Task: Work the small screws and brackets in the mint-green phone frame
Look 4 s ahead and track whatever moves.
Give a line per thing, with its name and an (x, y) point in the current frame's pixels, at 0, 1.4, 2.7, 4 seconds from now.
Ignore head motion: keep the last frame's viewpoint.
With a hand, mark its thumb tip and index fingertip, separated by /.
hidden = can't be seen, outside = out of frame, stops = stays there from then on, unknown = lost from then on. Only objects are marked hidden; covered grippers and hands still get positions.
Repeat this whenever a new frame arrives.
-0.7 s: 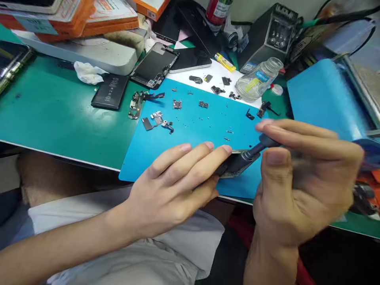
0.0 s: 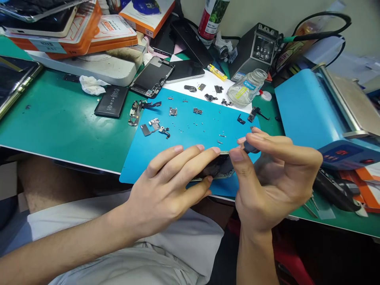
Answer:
mint-green phone frame: (211, 167) (217, 170) (215, 164) (217, 161)
grey precision screwdriver: (245, 150) (282, 137) (248, 156) (272, 158)
left hand: (208, 182)/(211, 180) (202, 179)/(225, 186) (227, 170)/(239, 158) (189, 167)/(210, 175)
right hand: (228, 148)/(252, 139) (291, 129)/(302, 116) (272, 145)/(269, 127) (274, 155)/(329, 130)

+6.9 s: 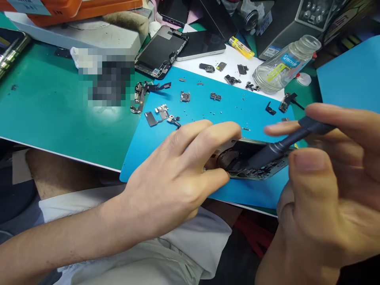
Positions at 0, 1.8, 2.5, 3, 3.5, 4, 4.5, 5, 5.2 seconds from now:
mint-green phone frame: (243, 159) (240, 159) (237, 158) (239, 157) (237, 158) (236, 160) (235, 170) (237, 181) (253, 210)
grey precision screwdriver: (278, 148) (347, 188) (318, 158) (312, 157) (296, 153) (282, 150) (375, 172) (357, 181) (351, 189)
left hand: (218, 164)/(218, 182) (212, 167)/(225, 176) (213, 165)/(222, 177) (218, 164)/(223, 177) (211, 166)/(224, 178) (209, 166)/(226, 176) (209, 178)/(219, 175) (232, 193)/(233, 160) (237, 219)/(248, 179)
right hand: (276, 147)/(331, 103) (350, 170)/outside (275, 154)/outside (261, 159)/(373, 123) unknown

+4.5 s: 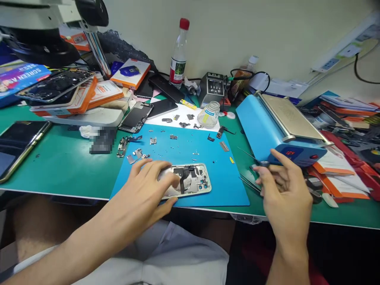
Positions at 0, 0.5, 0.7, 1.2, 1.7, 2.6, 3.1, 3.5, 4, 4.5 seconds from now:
mint-green phone frame: (184, 180) (190, 189) (195, 204) (185, 240) (176, 240) (177, 227) (174, 226) (180, 197) (181, 192) (184, 187)
grey precision screwdriver: (262, 165) (258, 171) (258, 177) stops
tiny metal bracket: hidden hidden hidden hidden hidden hidden hidden hidden (194, 154) (204, 153)
left hand: (169, 190)/(174, 186) (188, 199)/(184, 175) (189, 214)/(187, 184) (187, 251)/(182, 210) (172, 254)/(175, 210) (175, 243)/(175, 204) (177, 256)/(181, 186) (144, 199)/(168, 181) (160, 213)/(173, 169) (167, 209)/(171, 170)
right hand: (264, 165)/(269, 150) (256, 173)/(259, 156) (247, 216)/(254, 182) (214, 270)/(228, 233) (205, 272)/(213, 226) (204, 254)/(213, 215) (210, 220)/(196, 185) (208, 176)/(201, 170) (196, 152)/(200, 150) (198, 152)/(203, 154)

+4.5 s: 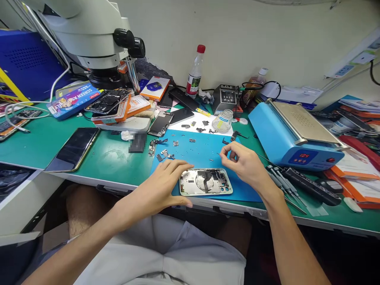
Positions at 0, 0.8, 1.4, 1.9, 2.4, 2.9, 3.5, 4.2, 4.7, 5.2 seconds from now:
mint-green phone frame: (205, 182) (198, 180) (197, 181) (198, 182) (196, 184) (205, 182) (207, 185) (209, 183) (207, 181) (199, 182)
grey precision screwdriver: (275, 180) (275, 180) (275, 180) (275, 180) (275, 180) (269, 171) (276, 166) (285, 167) (235, 157) (216, 165)
tiny metal bracket: (220, 154) (196, 174) (195, 170) (196, 169) hidden hidden hidden hidden hidden hidden
left hand: (191, 200)/(194, 167) (189, 179)/(193, 180) (192, 182)/(194, 171) (190, 182)/(194, 171) (197, 188)/(196, 173) (198, 192)/(196, 173) (200, 191)/(198, 174) (196, 180)/(199, 172) (193, 176)/(198, 173) (195, 177)/(197, 171)
right hand: (216, 154)/(220, 156) (201, 173)/(201, 174) (198, 168)/(201, 174) (200, 167)/(201, 173) (202, 169)/(201, 174) (268, 169)/(268, 170) (275, 164)/(276, 149) (284, 163)/(303, 150) (234, 154)/(238, 154) (214, 160)/(226, 146)

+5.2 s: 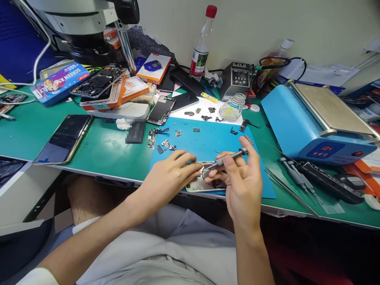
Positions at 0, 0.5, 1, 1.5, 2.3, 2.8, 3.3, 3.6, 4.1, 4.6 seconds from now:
mint-green phone frame: (205, 177) (205, 180) (205, 180) (205, 180) (212, 181) (211, 177) stops
grey precision screwdriver: (226, 159) (226, 160) (224, 160) (225, 161) (248, 167) (236, 175) (226, 182) (224, 180) stops
left hand: (201, 172)/(202, 166) (199, 170)/(201, 166) (198, 171)/(201, 166) (198, 171)/(202, 166) (207, 195)/(202, 171) (211, 191)/(203, 168) stops
right hand: (226, 155)/(238, 137) (220, 158)/(242, 142) (219, 159)/(240, 142) (219, 160)/(240, 143) (233, 167)/(265, 155) unknown

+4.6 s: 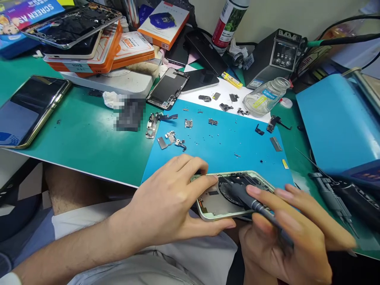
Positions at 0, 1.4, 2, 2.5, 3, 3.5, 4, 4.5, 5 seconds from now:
mint-green phone frame: (230, 195) (230, 195) (230, 194) (231, 194) (233, 199) (237, 193) (245, 187) stops
grey precision screwdriver: (254, 204) hidden hidden hidden (344, 219) (299, 160) (274, 201) (270, 198) (270, 196)
left hand: (236, 223)/(218, 181) (233, 220)/(215, 180) (234, 207)/(214, 184) (236, 218)/(218, 179) (224, 215)/(219, 183) (221, 217)/(225, 180) (243, 214)/(249, 203) (238, 209)/(247, 200) (233, 199)/(253, 194)

